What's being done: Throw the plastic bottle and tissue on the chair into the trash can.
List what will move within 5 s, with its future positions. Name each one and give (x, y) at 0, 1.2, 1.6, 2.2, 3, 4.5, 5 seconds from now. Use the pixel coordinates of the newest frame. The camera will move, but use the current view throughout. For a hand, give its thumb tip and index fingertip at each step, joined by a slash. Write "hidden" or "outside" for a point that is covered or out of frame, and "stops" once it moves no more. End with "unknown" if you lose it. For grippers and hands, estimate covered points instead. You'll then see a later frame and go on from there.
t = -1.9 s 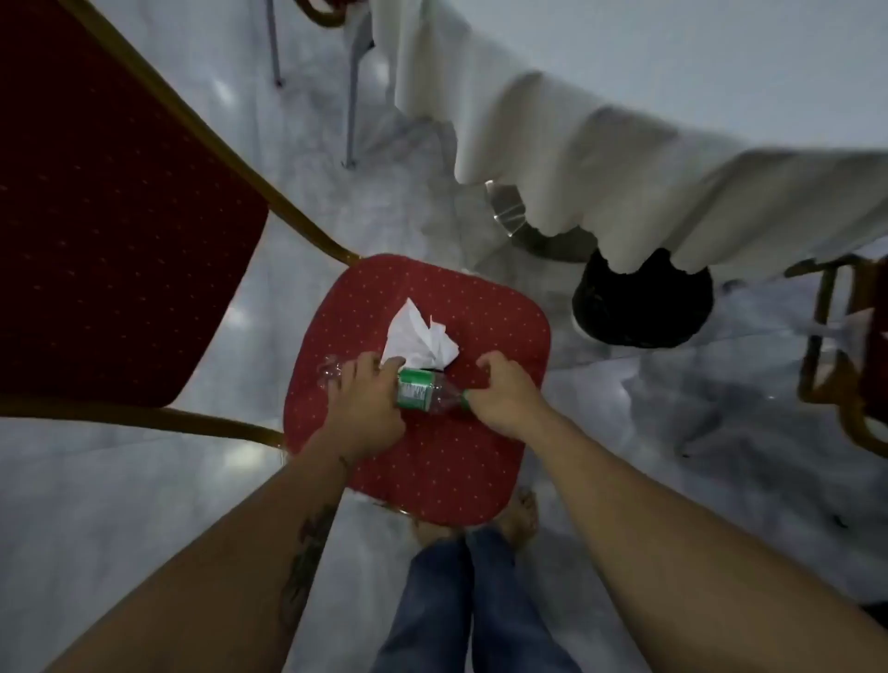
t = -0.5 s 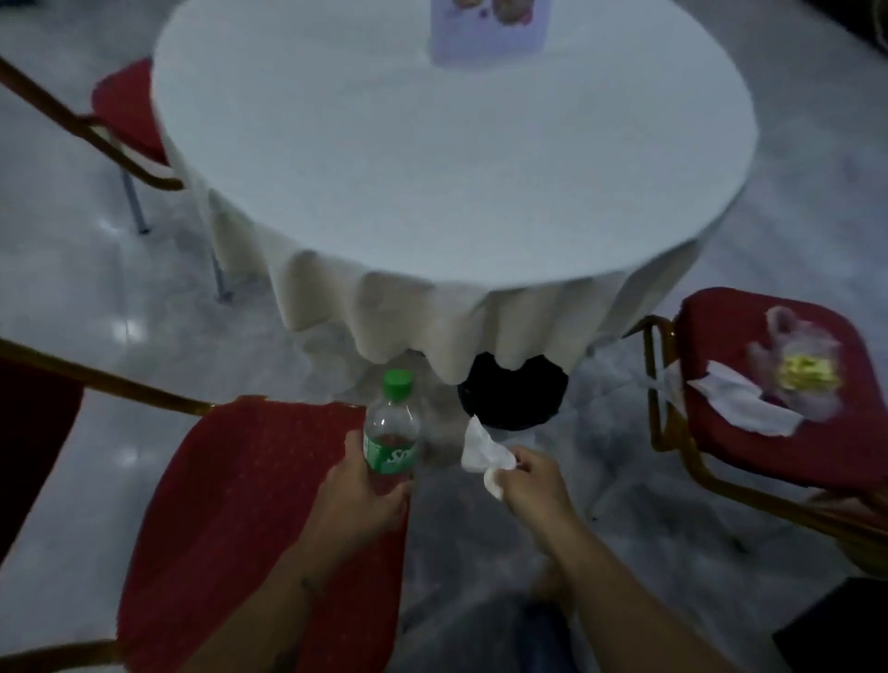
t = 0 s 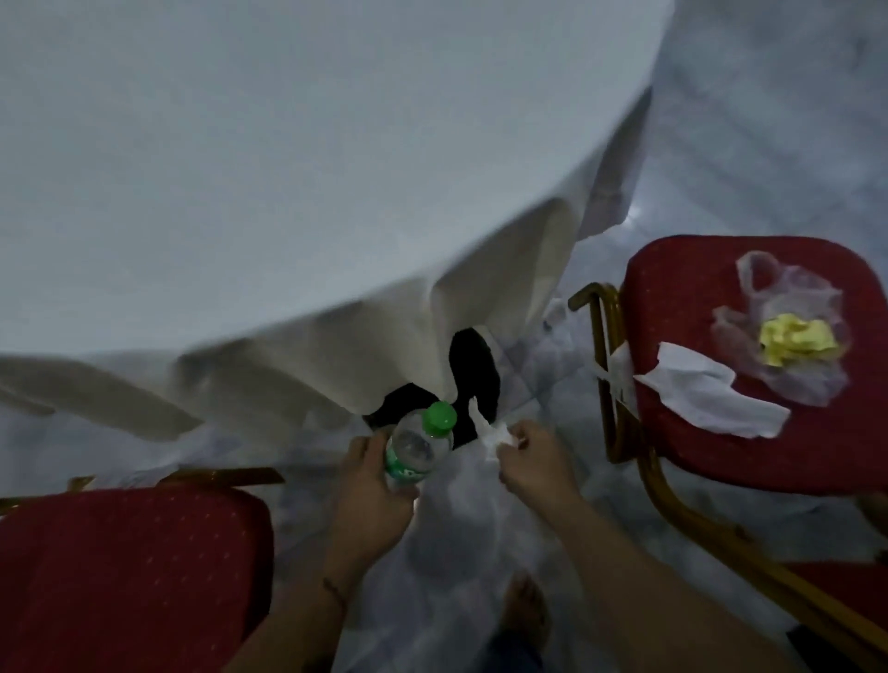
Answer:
clear plastic bottle with green label: (415, 447) (435, 375) (435, 375) (435, 375) (435, 375) hidden hidden
white tissue: (709, 393) (709, 393) (709, 393) (731, 402) (700, 386) hidden hidden
clear plastic bag with crumpled yellow paper: (788, 333) (788, 333) (788, 333) (779, 325) (761, 351) (438, 395) (437, 394)
left hand: (415, 486)/(398, 433) (493, 442)/(509, 435) (653, 387)/(670, 381) (703, 419)/(744, 369) (670, 357)/(680, 358) unknown
right hand: (504, 447)/(498, 446) (565, 436)/(562, 419) (731, 411)/(729, 392) (770, 351)/(833, 312) (746, 360)/(769, 345) (438, 406)/(449, 393) (452, 409)/(455, 405)

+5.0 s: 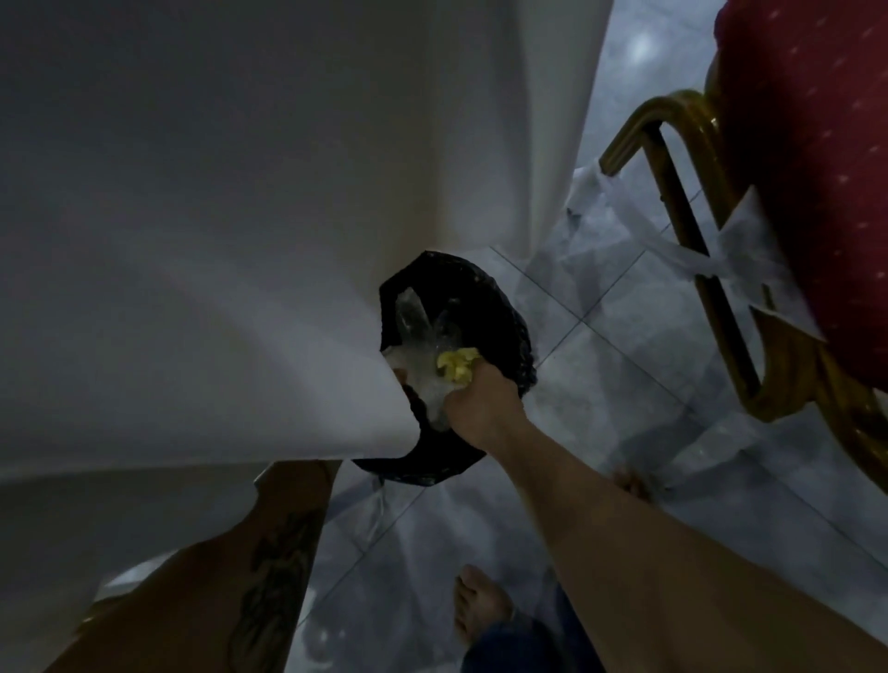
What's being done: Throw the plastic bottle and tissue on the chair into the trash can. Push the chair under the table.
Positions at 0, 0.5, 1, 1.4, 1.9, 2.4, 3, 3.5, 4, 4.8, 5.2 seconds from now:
right hand: (455, 394)/(461, 382) (497, 435)/(497, 411) outside/(517, 555) unknown

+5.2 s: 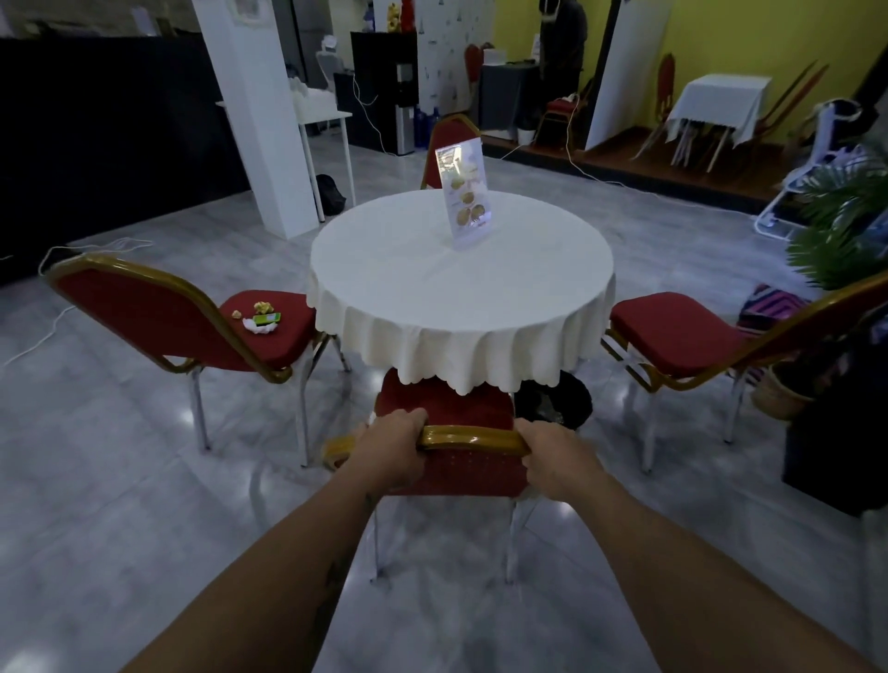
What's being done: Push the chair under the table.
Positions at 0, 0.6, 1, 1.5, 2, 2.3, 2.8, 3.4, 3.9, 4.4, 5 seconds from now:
red padded chair with gold frame: (447, 455) (464, 438) (466, 439) (463, 440) (457, 433) (463, 431) (476, 439) stops
red padded chair with gold frame: (721, 340) (721, 340) (721, 340) (721, 340) (721, 340) (721, 340) (721, 340) (721, 340) (738, 323) (735, 330) (705, 298)
left hand: (418, 454)/(422, 441) (455, 418)/(459, 407) (450, 410)/(453, 401) (442, 408)/(443, 398) (421, 400)/(426, 390) (441, 395)/(447, 386) (592, 326)/(600, 324) (836, 287)/(843, 289) outside/(878, 269) (854, 302)/(851, 294) (816, 270)/(805, 264)
right hand: (532, 455)/(525, 448) (562, 413)/(559, 406) (552, 412)/(549, 404) (550, 409)/(541, 398) (528, 407)/(522, 401) (524, 414)/(523, 389) (651, 355)/(650, 328) outside outside outside (838, 234)/(846, 221)

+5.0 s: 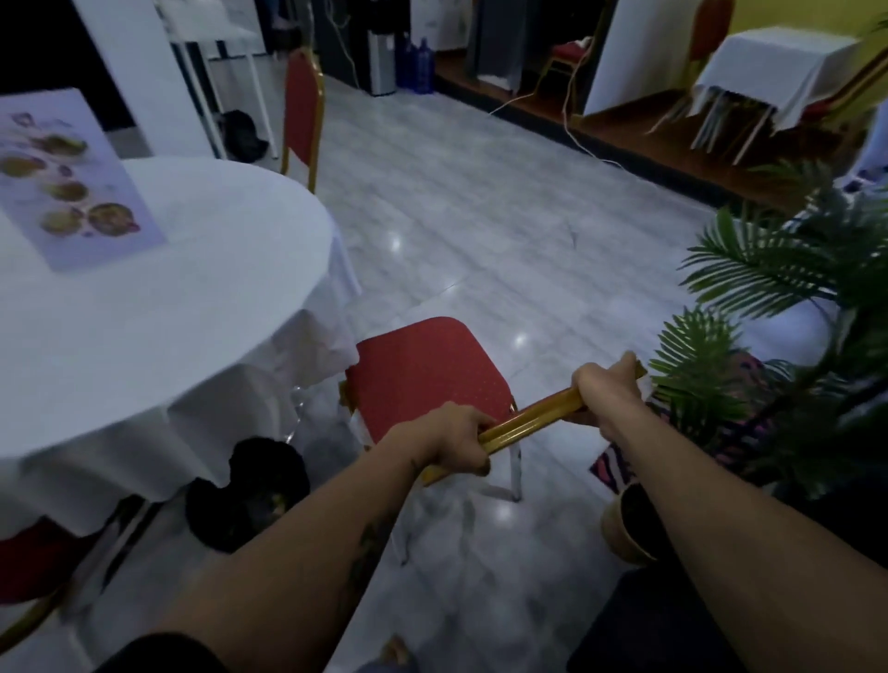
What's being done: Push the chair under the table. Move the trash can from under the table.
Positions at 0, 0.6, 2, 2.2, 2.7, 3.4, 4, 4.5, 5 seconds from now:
red padded chair with gold frame: (465, 402) (430, 368) (394, 328) (392, 326) (391, 327) (417, 369) stops
trash can with black liner: (248, 495) (248, 495) (248, 495) (248, 495) (248, 495) (248, 495) (248, 495) (253, 505) (258, 516)
left hand: (485, 464)/(502, 433) (508, 362)/(486, 336) (483, 274)/(473, 273) (485, 274)/(468, 270) (483, 277)/(464, 270) (326, 414)/(326, 404) (177, 523)/(180, 516) (215, 540)/(207, 544) (222, 552)/(220, 552)
right hand: (580, 386)/(628, 353) (522, 267)/(559, 242) (472, 219)/(480, 200) (472, 221)/(481, 202) (470, 221)/(481, 206) (372, 374)/(375, 377) (292, 455)/(292, 456) (297, 483)/(295, 476) (288, 496)/(298, 487)

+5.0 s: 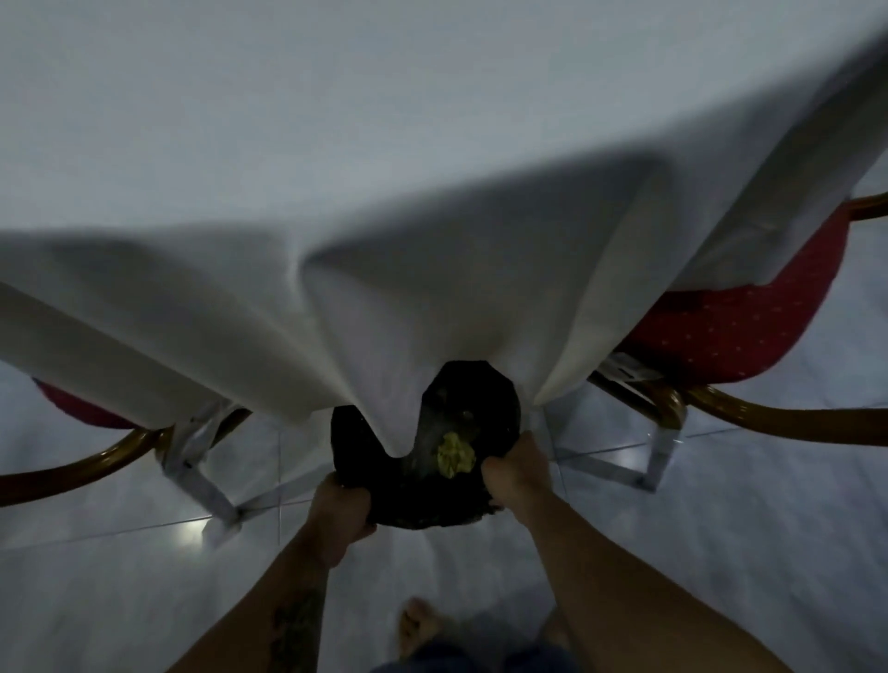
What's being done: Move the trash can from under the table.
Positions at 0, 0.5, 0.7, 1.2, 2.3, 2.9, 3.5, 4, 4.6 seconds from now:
trash can with black liner: (427, 450) (502, 568) outside outside hidden hidden hidden outside outside
left hand: (364, 493)/(362, 481) outside outside unknown
right hand: (487, 466)/(502, 445) (671, 655)/(636, 621) outside unknown

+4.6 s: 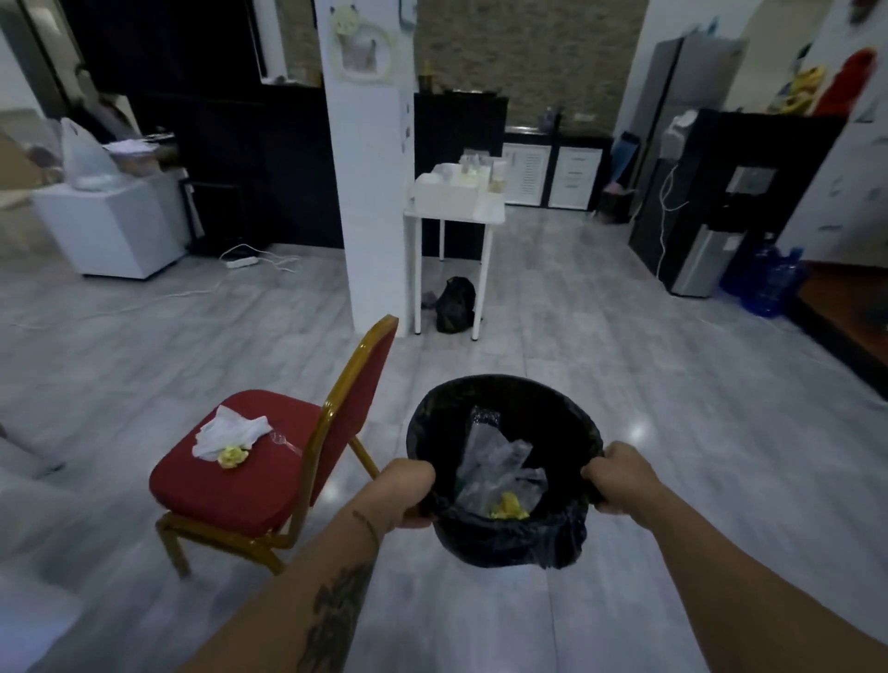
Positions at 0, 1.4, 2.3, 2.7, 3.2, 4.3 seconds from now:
trash can with black liner: (505, 470) (330, 237) (142, 286) (64, 340) (60, 465) (57, 518)
left hand: (428, 484)/(433, 491) (308, 252)/(310, 256) (162, 294)/(165, 301) (97, 348)/(99, 348) (99, 460)/(110, 463) (116, 445)/(108, 451)
right hand: (595, 474)/(600, 470) (358, 234)/(358, 227) (151, 263)/(142, 257) (63, 313)/(54, 307) (48, 436)/(42, 434) (85, 439)/(77, 446)

